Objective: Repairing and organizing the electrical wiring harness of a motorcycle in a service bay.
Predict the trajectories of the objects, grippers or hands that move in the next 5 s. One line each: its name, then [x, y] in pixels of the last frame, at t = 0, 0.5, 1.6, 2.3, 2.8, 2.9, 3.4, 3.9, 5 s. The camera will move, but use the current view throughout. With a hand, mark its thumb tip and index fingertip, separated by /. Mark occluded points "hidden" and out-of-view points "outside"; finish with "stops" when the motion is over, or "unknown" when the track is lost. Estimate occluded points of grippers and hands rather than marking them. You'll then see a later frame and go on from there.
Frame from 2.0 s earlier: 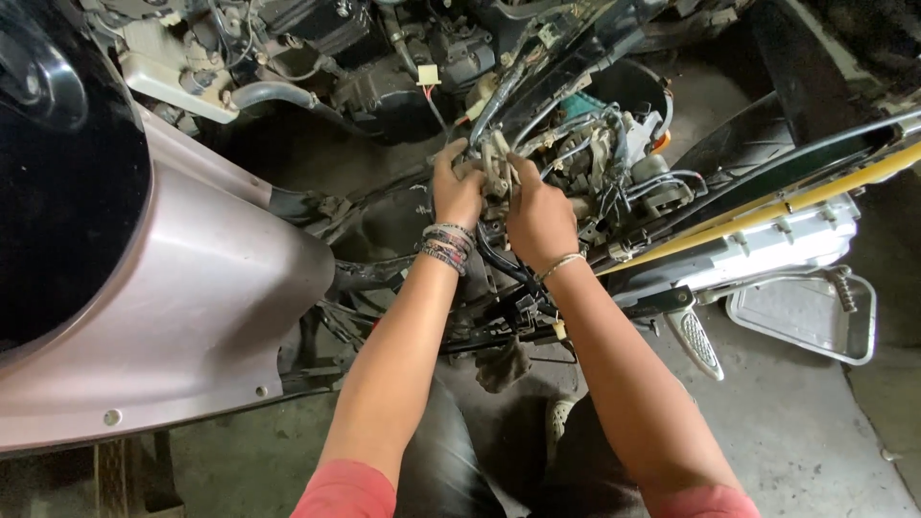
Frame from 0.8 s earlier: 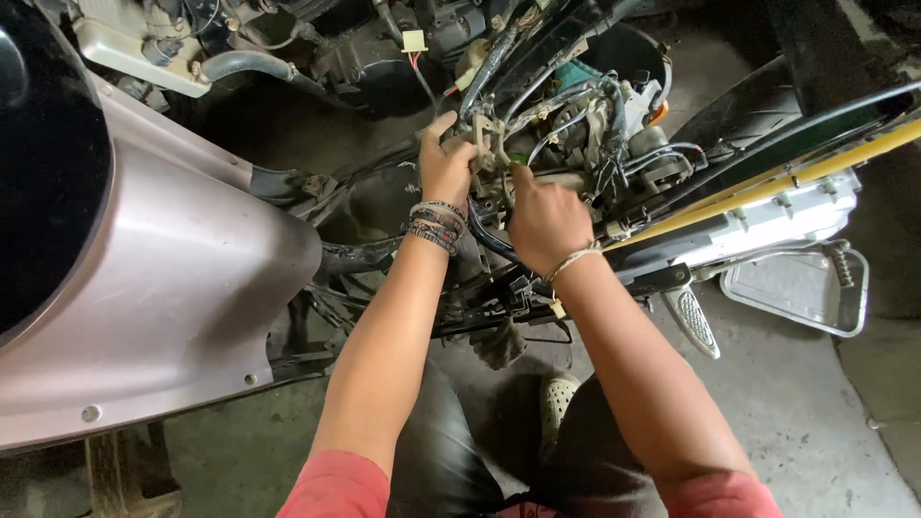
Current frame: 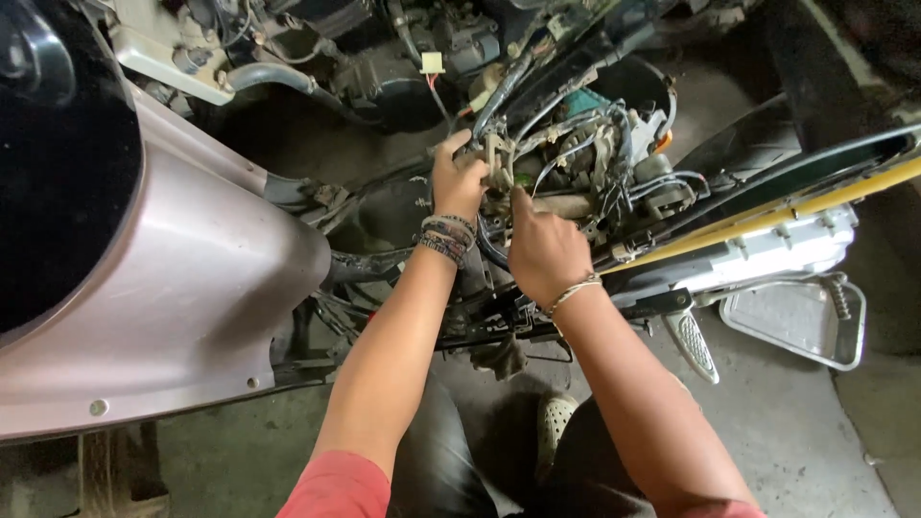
small pale cleaning toothbrush: [518, 194] [527, 190] [514, 162] [507, 158] [514, 152] [505, 163] [517, 150] [525, 168] [517, 154]
right hand: [527, 238]/[518, 200] [530, 234]/[519, 202] [525, 197]/[512, 165] [512, 191]/[498, 165] [518, 185]/[504, 151] [513, 197]/[496, 167] [521, 183]/[508, 149] [527, 209]/[522, 186] [522, 186]/[507, 148]

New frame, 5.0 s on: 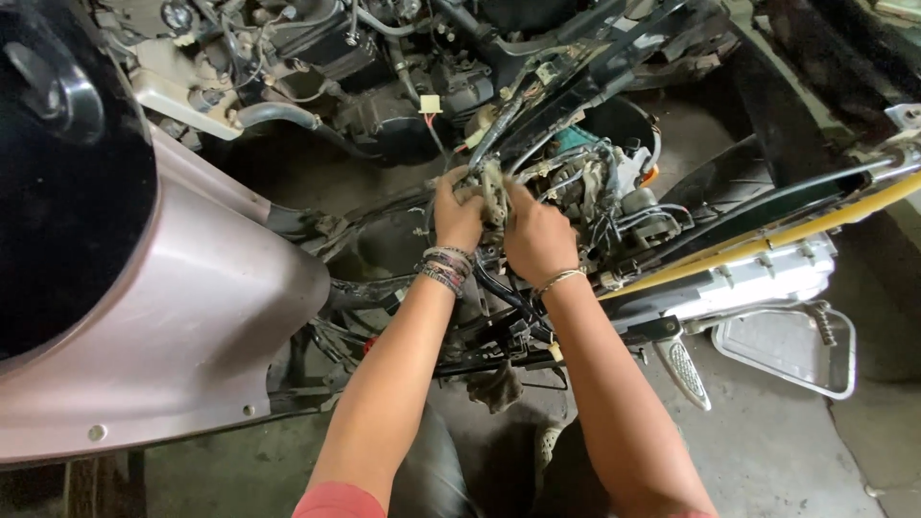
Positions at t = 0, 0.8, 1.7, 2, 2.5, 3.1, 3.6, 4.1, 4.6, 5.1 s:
small pale cleaning toothbrush: [509, 189] [503, 188] [496, 193] [516, 204] [506, 231] [517, 223] [507, 217] [521, 218] [513, 191] [500, 204]
right hand: [514, 218]/[500, 183] [514, 214]/[497, 185] [510, 215]/[489, 180] [532, 228]/[514, 199] [523, 267]/[501, 239] [518, 250]/[509, 231] [513, 258]/[502, 219] [523, 248]/[513, 222] [512, 222]/[506, 199] [513, 221]/[495, 199]

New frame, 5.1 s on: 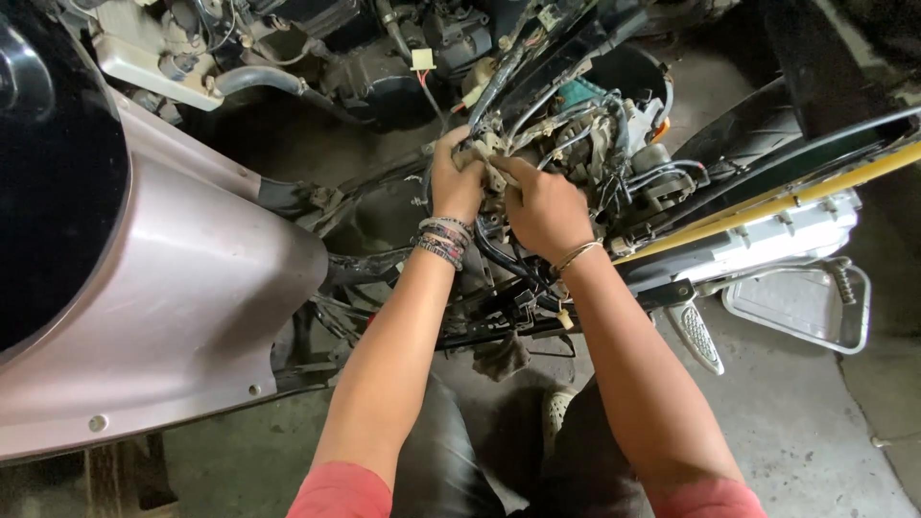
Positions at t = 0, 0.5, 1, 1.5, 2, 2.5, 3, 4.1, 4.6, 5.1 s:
small pale cleaning toothbrush: [501, 168] [515, 163] [516, 169] [524, 164] [505, 167] [491, 162] [487, 170] [480, 195] [481, 171] [491, 164]
metal latch bracket with cable: [489, 161] [491, 159] [491, 159] [481, 158] [470, 153] [464, 160] stops
left hand: [477, 166]/[470, 131] [472, 165]/[461, 132] [475, 167]/[461, 134] [470, 167]/[458, 121] [453, 167]/[438, 170] [447, 169]/[450, 194] [444, 170]/[451, 189] [443, 168]/[450, 178] [447, 167]/[453, 191] [443, 168]/[452, 191]
right hand: [516, 186]/[496, 164] [521, 198]/[506, 168] [525, 201]/[513, 173] [538, 183]/[521, 157] [515, 189]/[505, 158] [493, 192]/[477, 165] [486, 190]/[470, 165] [477, 220]/[473, 198] [476, 192]/[470, 171] [493, 183]/[479, 161]

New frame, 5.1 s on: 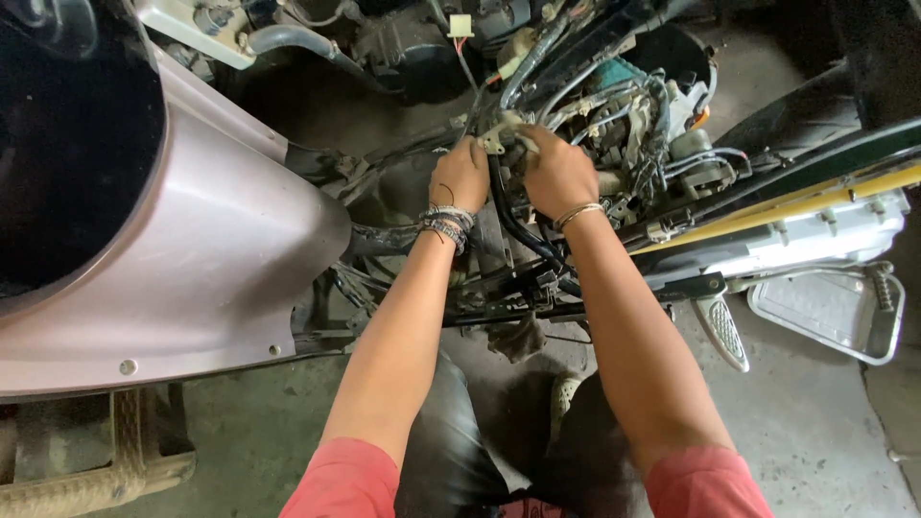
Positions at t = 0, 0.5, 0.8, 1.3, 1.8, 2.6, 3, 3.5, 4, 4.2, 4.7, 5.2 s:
small pale cleaning toothbrush: [525, 138] [533, 133] [523, 142] [519, 147] [528, 142] [530, 138] [536, 146] [562, 137] [572, 110] [575, 112] [547, 150] [519, 174]
metal latch bracket with cable: [499, 134] [502, 134] [499, 135] [498, 135] [500, 136] [500, 135] [501, 134] [502, 132] [504, 123] [513, 129] [515, 145] [514, 149]
left hand: [475, 140]/[482, 164] [473, 141]/[480, 165] [475, 140]/[482, 165] [475, 138]/[481, 163] [477, 140]/[480, 154] [474, 139]/[481, 166] [474, 140]/[481, 165] [473, 140]/[480, 164] [485, 140]/[479, 149] [482, 138]/[476, 145] [497, 163]/[493, 152] [497, 163]/[490, 151]
right hand: [526, 158]/[512, 135] [530, 163]/[520, 131] [518, 165]/[505, 143] [516, 168]/[506, 154] [526, 178]/[525, 164] [527, 161]/[514, 137] [527, 181]/[528, 161] [548, 174]/[554, 151] [578, 134]/[574, 99] [582, 136]/[577, 99] [550, 172]/[541, 145] [528, 198]/[521, 172]

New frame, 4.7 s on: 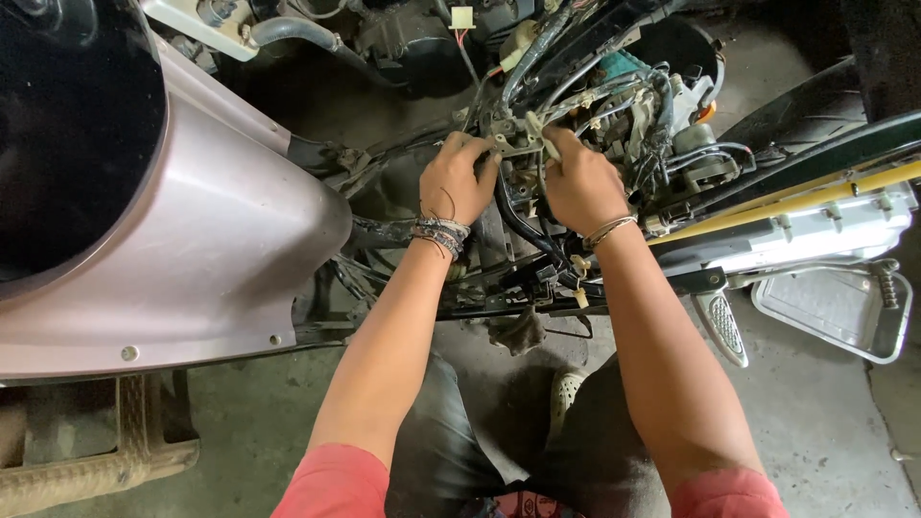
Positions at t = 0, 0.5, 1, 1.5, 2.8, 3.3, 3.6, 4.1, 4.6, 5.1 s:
small pale cleaning toothbrush: [547, 142] [518, 166] [535, 140] [554, 148] [564, 135] [562, 143] [538, 127] [524, 135] [534, 141] [529, 147]
metal latch bracket with cable: [515, 137] [514, 142] [512, 137] [514, 143] [531, 138] [522, 131] [500, 122] [496, 125] [499, 128] [502, 130]
left hand: [497, 155]/[493, 144] [497, 156]/[490, 143] [498, 154]/[492, 144] [499, 154]/[493, 145] [513, 157]/[512, 150] [480, 141]/[501, 129] [486, 128]/[479, 103] [488, 122]/[476, 107] [492, 129]/[485, 112] [493, 131]/[488, 112]
right hand: [549, 164]/[541, 137] [527, 190]/[521, 164] [532, 174]/[523, 149] [563, 181]/[557, 160] [582, 166]/[566, 132] [585, 166]/[569, 146] [562, 145]/[554, 136] [543, 129]/[543, 152] [545, 129]/[560, 143] [547, 144]/[545, 150]

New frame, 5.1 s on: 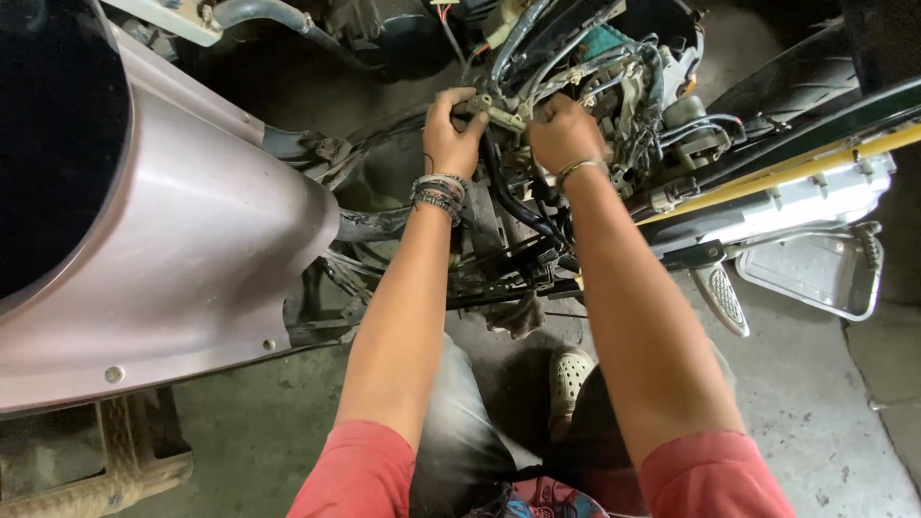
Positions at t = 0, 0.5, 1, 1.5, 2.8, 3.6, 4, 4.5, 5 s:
small pale cleaning toothbrush: [522, 127] [520, 110] [522, 101] [521, 91] [537, 86] [549, 87] [522, 93] [534, 82] [537, 85]
right hand: [541, 123]/[538, 130] [537, 110]/[532, 109] [531, 102]/[535, 100] [543, 87]/[545, 92] [556, 87]/[561, 89] [562, 94]/[570, 92] [529, 98]/[534, 96] [549, 93]/[553, 94] [550, 89]/[560, 91]

